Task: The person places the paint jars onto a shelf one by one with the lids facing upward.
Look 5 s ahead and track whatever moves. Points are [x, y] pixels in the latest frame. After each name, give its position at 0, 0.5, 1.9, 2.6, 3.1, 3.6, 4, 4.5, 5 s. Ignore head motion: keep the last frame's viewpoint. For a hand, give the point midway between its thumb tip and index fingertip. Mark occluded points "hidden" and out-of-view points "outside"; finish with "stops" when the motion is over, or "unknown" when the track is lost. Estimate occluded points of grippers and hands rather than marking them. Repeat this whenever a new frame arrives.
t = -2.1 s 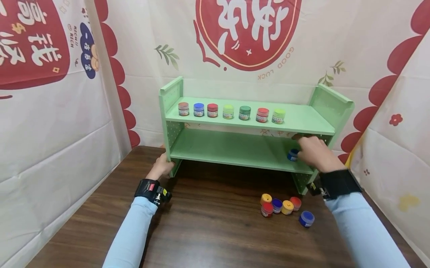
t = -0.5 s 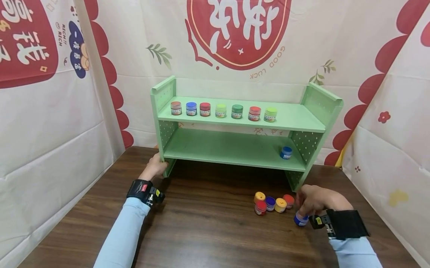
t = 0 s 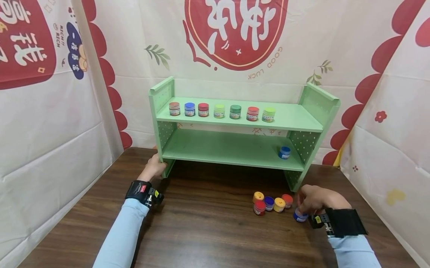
blue-lidded paint jar: [300, 215] [300, 202] [299, 191] [292, 174] [285, 162] [272, 148] stops
right hand: [305, 208] [306, 198] [305, 191] [299, 174] [292, 161] [277, 147] [277, 151] [277, 149] [290, 158]

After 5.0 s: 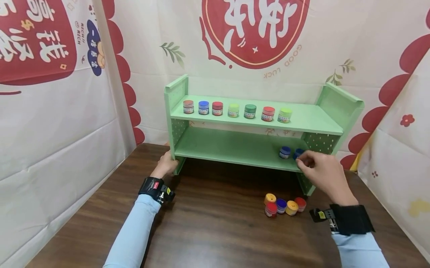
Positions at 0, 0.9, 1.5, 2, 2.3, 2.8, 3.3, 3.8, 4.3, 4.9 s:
red-lidded paint jar: [300, 204] [300, 204] [300, 203] [302, 202] [301, 200] [301, 199] [301, 184] [289, 167] [275, 148] [275, 146]
right hand: [306, 161] [305, 200] [306, 204] [308, 202] [308, 201] [308, 198] [308, 181] [297, 166] [282, 147] [277, 144]

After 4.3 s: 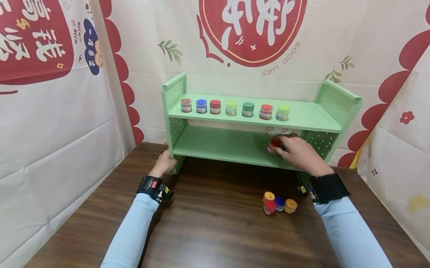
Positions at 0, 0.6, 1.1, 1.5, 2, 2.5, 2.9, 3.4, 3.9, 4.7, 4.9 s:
right hand: [281, 145] [276, 143] [273, 146] [276, 144] [282, 183] [287, 199] [296, 202] stops

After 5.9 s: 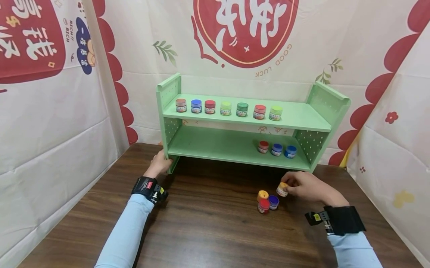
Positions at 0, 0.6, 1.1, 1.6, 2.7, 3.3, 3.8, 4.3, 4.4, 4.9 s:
yellow-lidded paint jar: [283, 189] [278, 162] [253, 145] [249, 143] stops
right hand: [290, 187] [285, 161] [260, 145] [253, 143] [260, 144] [279, 189] [281, 200] stops

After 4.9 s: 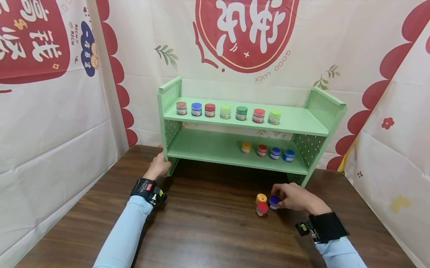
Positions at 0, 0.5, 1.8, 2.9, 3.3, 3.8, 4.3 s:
dark indigo-lidded paint jar: [274, 203] [274, 202] [276, 201] [266, 190] [246, 181] [233, 147] [233, 146]
right hand: [281, 202] [280, 202] [282, 199] [273, 189] [252, 180] [238, 146] [237, 145]

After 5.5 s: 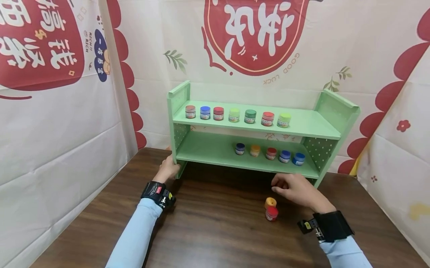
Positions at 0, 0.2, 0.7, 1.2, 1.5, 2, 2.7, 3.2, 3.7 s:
yellow-lidded paint jar: [270, 203] [270, 203] [269, 203] [273, 201] [275, 200] [279, 202] [279, 200] stops
right hand: [278, 187] [277, 194] [274, 200] [278, 198] [281, 197] [285, 196] stops

